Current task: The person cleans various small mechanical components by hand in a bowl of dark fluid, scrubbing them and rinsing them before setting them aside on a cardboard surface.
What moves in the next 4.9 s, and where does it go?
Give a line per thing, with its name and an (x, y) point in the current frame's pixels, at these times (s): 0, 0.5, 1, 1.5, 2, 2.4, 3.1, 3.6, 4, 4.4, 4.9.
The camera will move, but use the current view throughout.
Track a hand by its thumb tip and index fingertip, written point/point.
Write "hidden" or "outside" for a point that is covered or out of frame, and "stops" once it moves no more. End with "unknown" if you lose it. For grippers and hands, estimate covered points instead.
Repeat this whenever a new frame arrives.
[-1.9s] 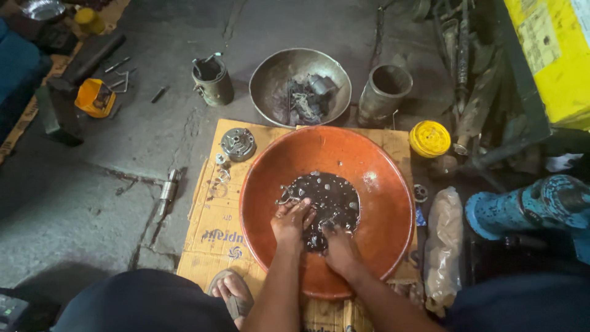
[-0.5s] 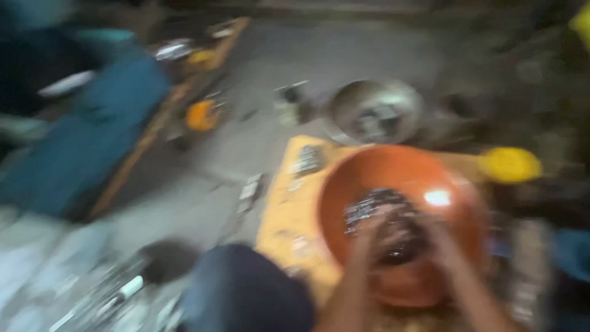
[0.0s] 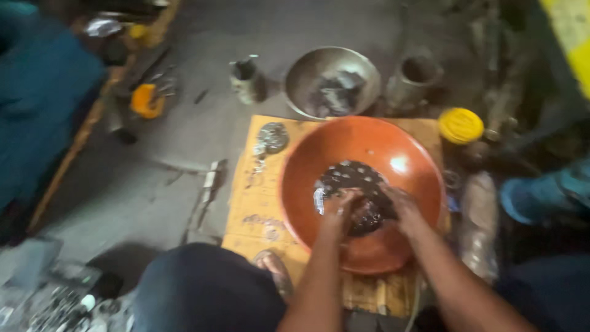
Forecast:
dark wet cleaning rag: (384, 205) (388, 204) (382, 200) (383, 192) (379, 192) (376, 192) (380, 214) (382, 226) (366, 224) (358, 222) (402, 179)
small forked metal part: hidden (350, 191) (348, 184) (369, 189) (366, 182) (361, 182) hidden hidden (351, 197) (359, 194) (366, 193)
left hand: (353, 193)/(357, 192) (354, 196)/(357, 191) (352, 191)/(354, 181) (374, 189)/(372, 195) (370, 179)/(372, 177) (360, 181)/(362, 183) (358, 192)/(357, 194) (337, 196)/(338, 201) (353, 206)/(358, 197) (363, 206)/(361, 191) (366, 210)/(364, 186)
right hand: (387, 193)/(385, 189) (384, 202)/(383, 187) (387, 183)/(379, 178) (378, 180)/(375, 177) (374, 185)/(376, 177) (371, 187)/(372, 182) (379, 199)/(372, 196) (379, 214)/(378, 212) (366, 241)/(366, 220) (365, 234)/(358, 229) (404, 159)/(392, 159)

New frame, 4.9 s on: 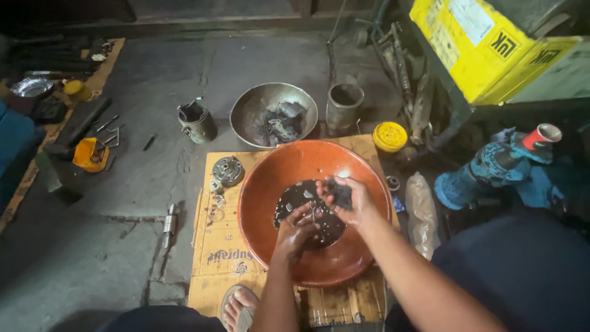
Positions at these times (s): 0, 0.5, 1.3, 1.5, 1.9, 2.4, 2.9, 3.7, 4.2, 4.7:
dark wet cleaning rag: (340, 195) (330, 189) (327, 181) (328, 180) (337, 170) (331, 173) (328, 174) (327, 172) (319, 174) (318, 174)
small forked metal part: (313, 213) (309, 208) (298, 184) (295, 186) (300, 190) (311, 189) hidden hidden (295, 185) (298, 177)
left hand: (316, 228)/(311, 207) (317, 217)/(312, 208) (303, 191)/(299, 186) (307, 191)/(303, 189) (302, 183)/(303, 187) (307, 184)/(310, 191) (309, 195)/(314, 200) (309, 193)/(313, 195) (299, 174)/(294, 178) (299, 173)/(287, 173)
right hand: (339, 177)/(329, 178) (321, 198)/(311, 184) (317, 187)/(311, 183) (319, 182)/(309, 173) (326, 178)/(321, 170) (321, 177)/(317, 175) (318, 179)/(313, 177) (317, 176)/(312, 172) (319, 184)/(314, 157) (316, 184)/(309, 166)

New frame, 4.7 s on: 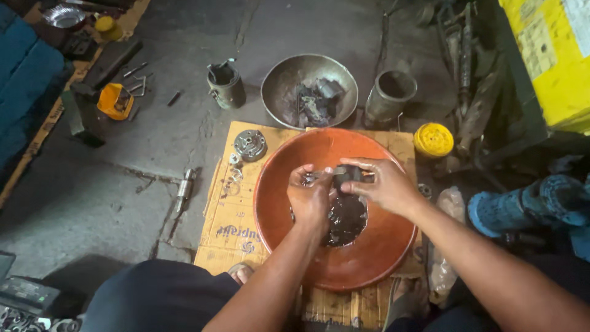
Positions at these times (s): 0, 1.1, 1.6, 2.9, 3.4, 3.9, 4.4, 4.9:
dark wet cleaning rag: (349, 176) (352, 168) (359, 173) (393, 155) (335, 229) (346, 228) (392, 188) (376, 180)
small forked metal part: (325, 173) (340, 177) (346, 184) (336, 173) (345, 180) (341, 183) (345, 181) (341, 201)
left hand: (328, 170)/(313, 166) (343, 182)/(340, 188) (344, 186)/(341, 187) (328, 176)/(338, 189) (342, 192)/(341, 187) (339, 193)/(337, 185) (343, 196)/(339, 190) (346, 204)/(343, 206)
right hand: (346, 188)/(340, 164) (347, 168)/(349, 168) (346, 167)/(345, 183) (401, 139)/(383, 149) (337, 240)/(334, 232) (346, 226)/(341, 225) (393, 180)/(379, 181) (373, 172)/(368, 172)

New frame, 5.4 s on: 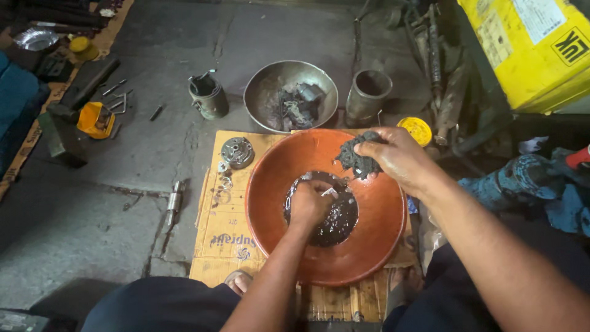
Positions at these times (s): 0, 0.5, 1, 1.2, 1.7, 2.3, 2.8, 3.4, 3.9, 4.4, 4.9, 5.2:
dark wet cleaning rag: (360, 155) (361, 155) (360, 162) (350, 164) (342, 170) (338, 168) (356, 155) (337, 164) (344, 170) (332, 175) (345, 158) (354, 176)
small forked metal part: (329, 192) (333, 185) (336, 183) (330, 181) (327, 179) (327, 174) (323, 171) (323, 176) (322, 172) (323, 185) (330, 176) (326, 172)
left hand: (335, 196)/(329, 192) (333, 195)/(326, 189) (333, 193)/(329, 186) (332, 186)/(327, 177) (330, 181)/(325, 174) (328, 177)/(328, 177) (319, 175)/(324, 181) (320, 180)/(324, 189) (319, 175)/(323, 190) (324, 186)/(319, 189) (331, 192)/(338, 185) (329, 198)/(335, 176)
right hand: (358, 148)/(350, 143) (359, 148)/(350, 142) (359, 151)/(349, 152) (345, 159)/(343, 156) (342, 167)/(334, 159) (335, 173)/(332, 158) (349, 145)/(347, 149) (333, 165)/(336, 169) (344, 151)/(338, 170) (328, 171)/(333, 160) (349, 146)/(343, 150) (352, 176)/(348, 170)

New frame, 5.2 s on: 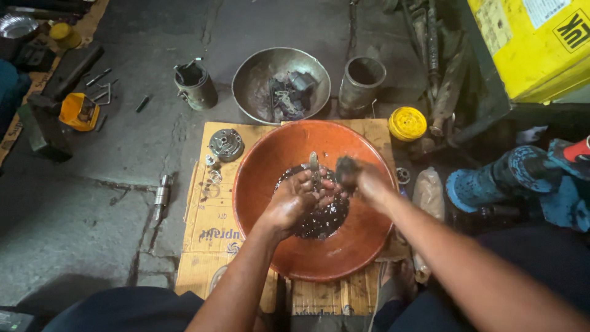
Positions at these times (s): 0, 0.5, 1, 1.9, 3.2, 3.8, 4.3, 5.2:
dark wet cleaning rag: (347, 172) (320, 222) (334, 177) (325, 166) (345, 153) stops
small forked metal part: (315, 171) (305, 173) (300, 187) (321, 193) (319, 177) (328, 187) (324, 190) (326, 194)
left hand: (318, 198)/(325, 175) (319, 192)/(318, 178) (311, 194)/(312, 191) (338, 200)/(339, 192) (320, 192)/(324, 190) (326, 192)/(328, 191) (327, 193)/(324, 187) (328, 195)/(332, 193)
right hand: (345, 173)/(341, 166) (322, 227)/(317, 223) (324, 189)/(324, 181) (325, 181)/(320, 177) (339, 168)/(333, 156) (337, 169)/(334, 165) stops

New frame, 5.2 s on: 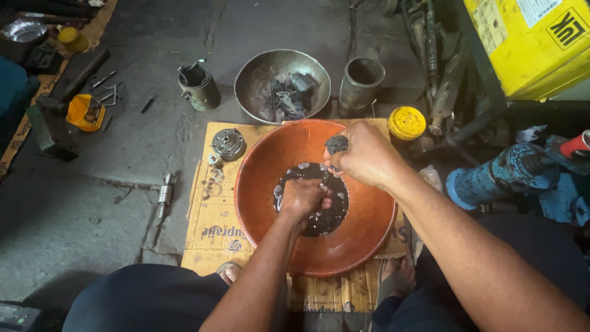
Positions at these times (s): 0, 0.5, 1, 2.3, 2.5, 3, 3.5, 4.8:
dark wet cleaning rag: (336, 145) (336, 145) (335, 146) (332, 150) (333, 150) (333, 150) (332, 150) (331, 208)
small forked metal part: (324, 187) (324, 188) (323, 190) (323, 188) (323, 190) (321, 188) (321, 186) (299, 177)
left hand: (326, 188)/(330, 186) (327, 191)/(323, 182) (326, 190)/(326, 188) (326, 193)/(326, 191) (326, 194)/(327, 195) (325, 193)/(324, 191) (326, 192)/(325, 190) (313, 190)/(312, 183)
right hand: (332, 159)/(331, 156) (332, 160)/(330, 158) (332, 160)/(330, 161) (332, 165)/(328, 166) (331, 165)/(327, 165) (333, 165)/(328, 167) (333, 165)/(328, 166) (322, 191)/(320, 196)

